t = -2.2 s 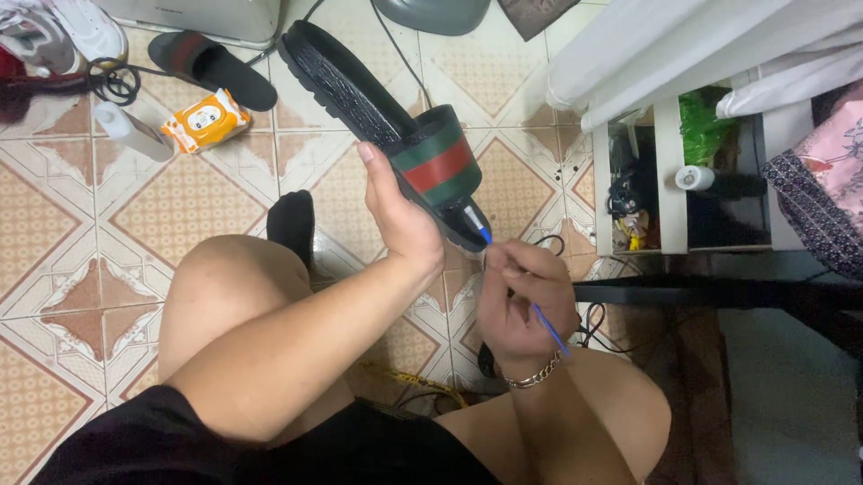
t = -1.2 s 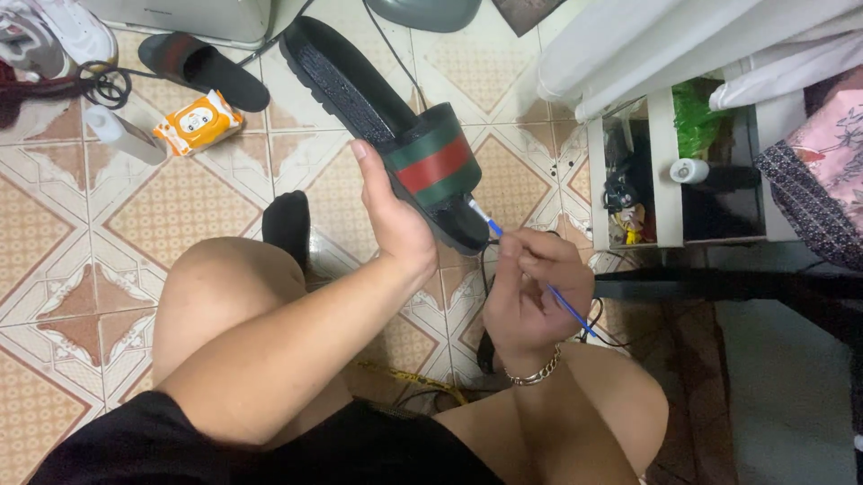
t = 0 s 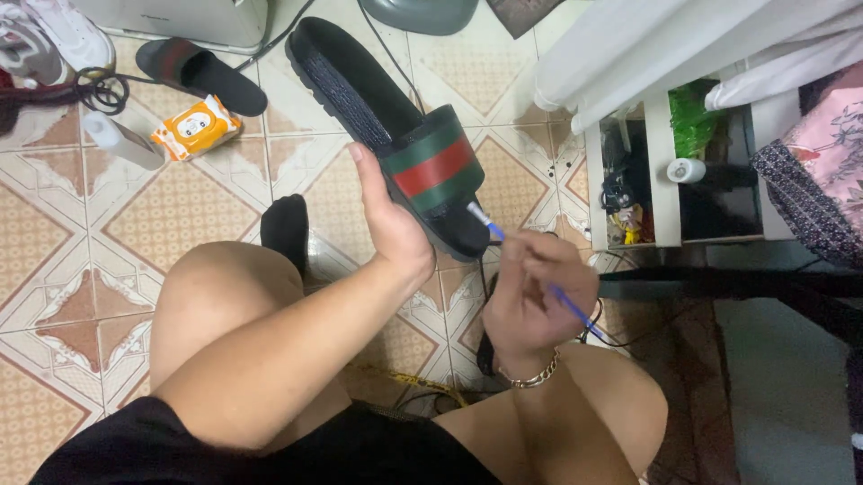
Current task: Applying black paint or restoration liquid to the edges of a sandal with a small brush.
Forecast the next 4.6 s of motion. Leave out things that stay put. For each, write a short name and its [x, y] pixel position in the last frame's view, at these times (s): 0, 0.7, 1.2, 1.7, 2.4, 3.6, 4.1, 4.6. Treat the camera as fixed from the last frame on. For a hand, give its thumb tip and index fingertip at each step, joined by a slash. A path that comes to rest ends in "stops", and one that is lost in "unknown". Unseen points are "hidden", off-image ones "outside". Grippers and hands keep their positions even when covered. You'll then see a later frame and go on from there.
black sandal with green and red striped strap: [390, 135] [391, 135] [391, 136] [390, 137] [392, 137] [411, 132] [465, 169] [486, 179]
small blue-handled paintbrush: [534, 268] [538, 264] [520, 279] [538, 267] [543, 264] [569, 292] outside outside
left hand: [348, 150]/[415, 131] [347, 150]/[416, 129] [348, 152]/[416, 131] [348, 149]/[415, 128] [346, 148]/[418, 131] [353, 141]/[424, 121] [416, 142]/[479, 149] [445, 150]/[500, 167]
right hand: [501, 253]/[528, 264] [507, 246]/[534, 260] [496, 261]/[516, 265] [505, 248]/[529, 263] [515, 245]/[543, 259] [534, 267]/[569, 287] outside outside

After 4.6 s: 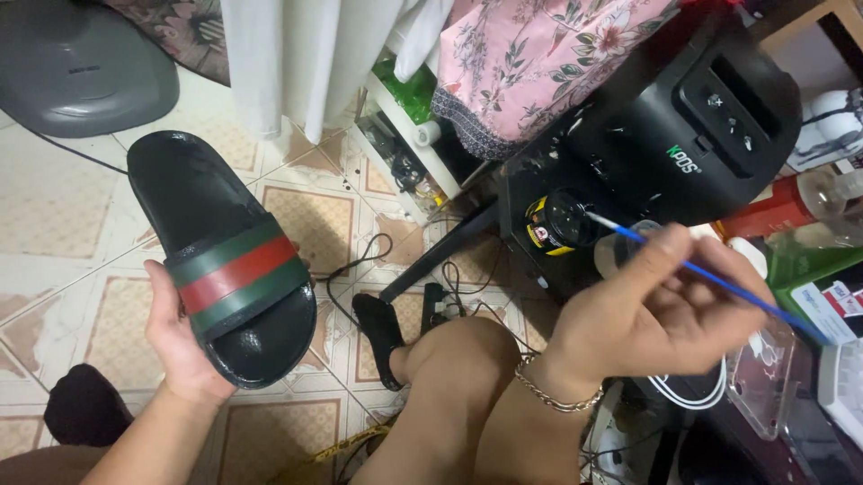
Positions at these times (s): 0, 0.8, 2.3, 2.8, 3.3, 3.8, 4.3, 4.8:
black sandal with green and red striped strap: [221, 255] [169, 245] [163, 245] [161, 245] [159, 245] [155, 246] [155, 246] [148, 250]
small blue-handled paintbrush: [701, 273] [324, 331] [311, 332] [289, 354] [321, 327] [309, 338] [325, 322] [329, 320]
left hand: [142, 261]/[236, 233] [87, 273]/[201, 219] [86, 276]/[176, 226] [84, 277]/[176, 226] [80, 278]/[175, 224] [74, 280]/[175, 225] [72, 278]/[172, 222] [63, 281]/[188, 217]
right hand: [672, 225]/[688, 245] [303, 321]/[330, 313] [292, 318]/[309, 319] [264, 345]/[288, 344] [302, 317]/[307, 317] [287, 326]/[308, 328] [305, 311]/[320, 314] [308, 308]/[327, 311]

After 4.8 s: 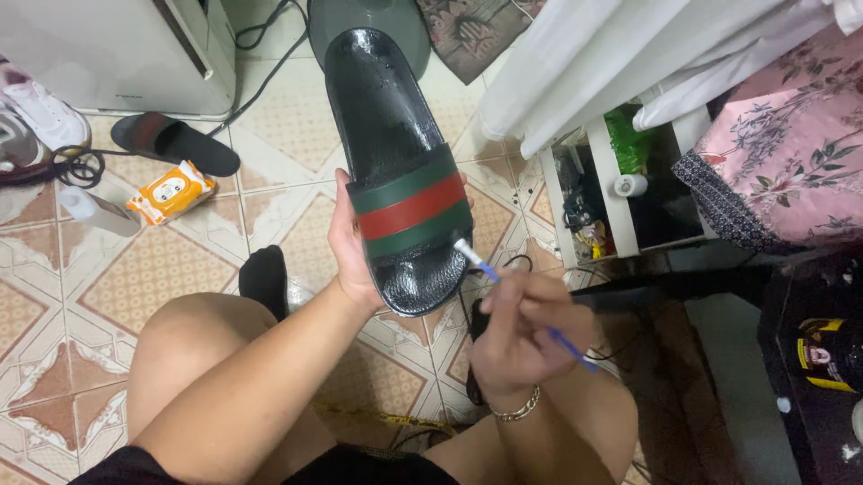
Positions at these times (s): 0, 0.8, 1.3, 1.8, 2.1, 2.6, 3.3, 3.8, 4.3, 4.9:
small blue-handled paintbrush: [526, 304] [513, 322] [532, 306] [518, 327] [520, 328] [535, 318] [540, 321] [536, 329] [544, 320] [536, 332]
left hand: [333, 167]/[438, 160] [332, 166]/[440, 156] [332, 165]/[441, 156] [330, 165]/[445, 160] [333, 165]/[445, 161] [334, 167]/[445, 163] [348, 166]/[447, 165] stops
right hand: [510, 284]/[530, 296] [488, 305]/[506, 316] [519, 285]/[540, 304] [501, 305]/[519, 324] [505, 303]/[521, 324] [520, 294]/[544, 313] [528, 298]/[550, 318] [524, 304]/[543, 331] [534, 294]/[554, 318] [522, 305]/[544, 328]

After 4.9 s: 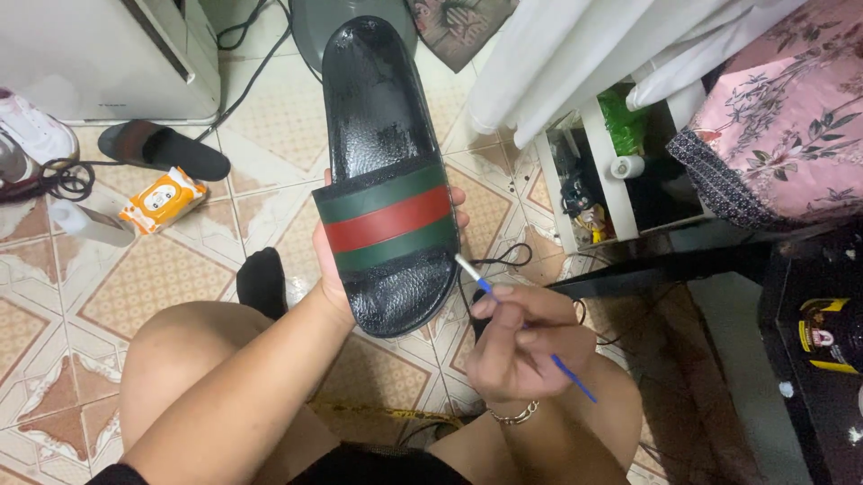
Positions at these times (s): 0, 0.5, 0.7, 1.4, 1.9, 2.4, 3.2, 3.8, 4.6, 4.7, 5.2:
small blue-handled paintbrush: [525, 327] [518, 337] [525, 331] [531, 326] [527, 336] outside outside [536, 308] [536, 313] [546, 307] [539, 322]
left hand: [330, 170]/[433, 167] [324, 170]/[434, 166] [325, 169]/[436, 166] [358, 174]/[433, 173] [359, 181]/[433, 179] [339, 165]/[430, 167] [367, 186]/[434, 197] [339, 184]/[435, 182] [350, 184]/[433, 188] [349, 186]/[435, 186] [340, 198]/[436, 189]
right hand: [511, 301]/[533, 324] [497, 311]/[524, 334] [511, 308]/[537, 326] [523, 302]/[543, 325] [515, 315]/[541, 335] [807, 412]/outside [819, 394]/[835, 417] [532, 300]/[559, 305] [529, 302]/[552, 304] [537, 295]/[555, 308] [529, 306]/[536, 319]

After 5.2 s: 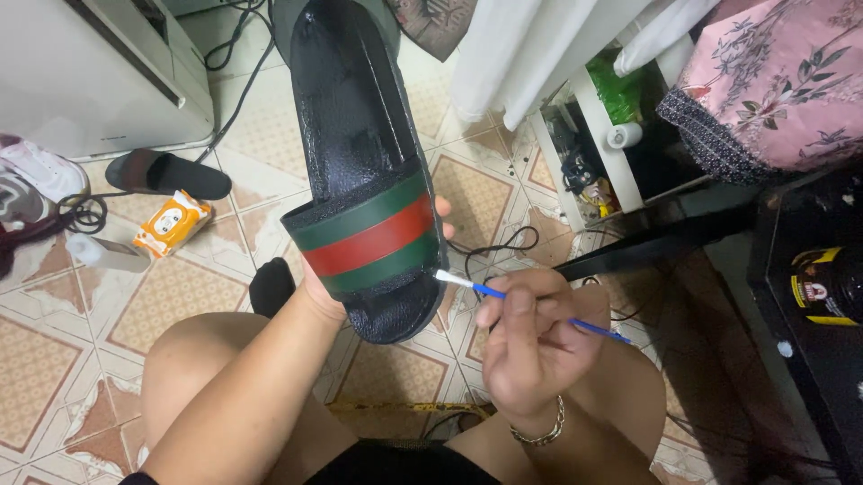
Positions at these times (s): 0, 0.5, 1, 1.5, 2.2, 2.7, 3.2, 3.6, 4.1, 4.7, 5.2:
black sandal with green and red striped strap: [361, 172] [363, 174] [363, 172] [367, 184] [422, 246] [443, 240] [461, 256] [462, 240] [432, 254] [428, 257] [416, 239]
small blue-handled paintbrush: [531, 307] [539, 293] [542, 301] [552, 318] [631, 267] [590, 258] [542, 239] [521, 255] [484, 256] [478, 256] [541, 247]
left hand: [318, 203]/[417, 184] [308, 215]/[420, 184] [326, 194]/[420, 184] [320, 190]/[421, 182] [379, 233]/[469, 259] [388, 226]/[442, 235] [412, 241]/[448, 254] [435, 266]/[429, 197] [433, 264]/[413, 186] [426, 268]/[408, 172] [418, 248]/[406, 194]
right hand: [520, 292]/[528, 304] [530, 279]/[543, 294] [531, 286]/[550, 288] [544, 307]/[567, 308] [632, 253]/[645, 266] [569, 207]/[554, 176] [498, 228]/[523, 162] [476, 244]/[548, 161] [448, 262]/[514, 173] [443, 261]/[510, 172] [507, 231]/[567, 170]

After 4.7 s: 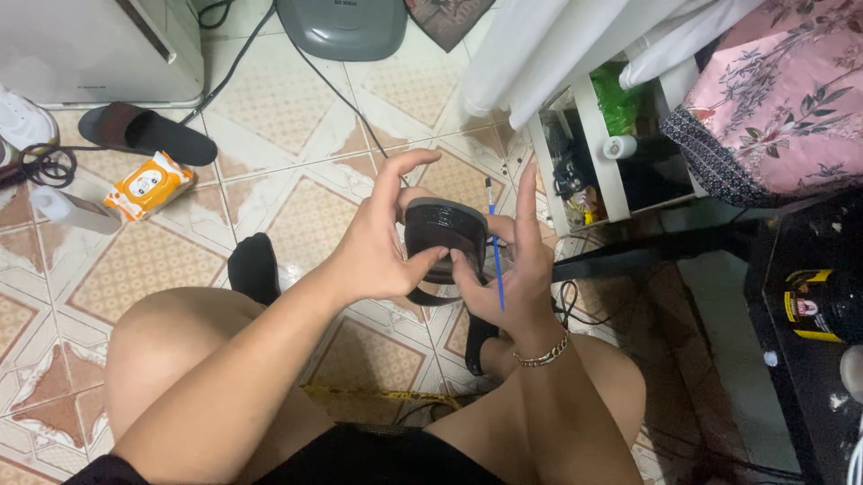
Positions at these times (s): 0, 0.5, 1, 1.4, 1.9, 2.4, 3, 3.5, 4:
black sandal with green and red striped strap: [444, 242] [432, 223] [428, 212] stops
small blue-handled paintbrush: [495, 245] [558, 242] [583, 257] [538, 275] [529, 275] [528, 274] [545, 255] [540, 260] [539, 273]
left hand: [439, 253]/[433, 154] [432, 232]/[427, 177] [427, 226]/[423, 192] [435, 229]/[423, 195] [439, 228]/[421, 197] [439, 227]/[420, 199] stops
right hand: [456, 247]/[538, 164] [525, 223]/[592, 168] [559, 240]/[573, 222] [523, 257]/[552, 272] [511, 260]/[539, 270] [510, 256]/[537, 270] [534, 241]/[560, 248] [531, 248]/[557, 255] [532, 257]/[554, 263]

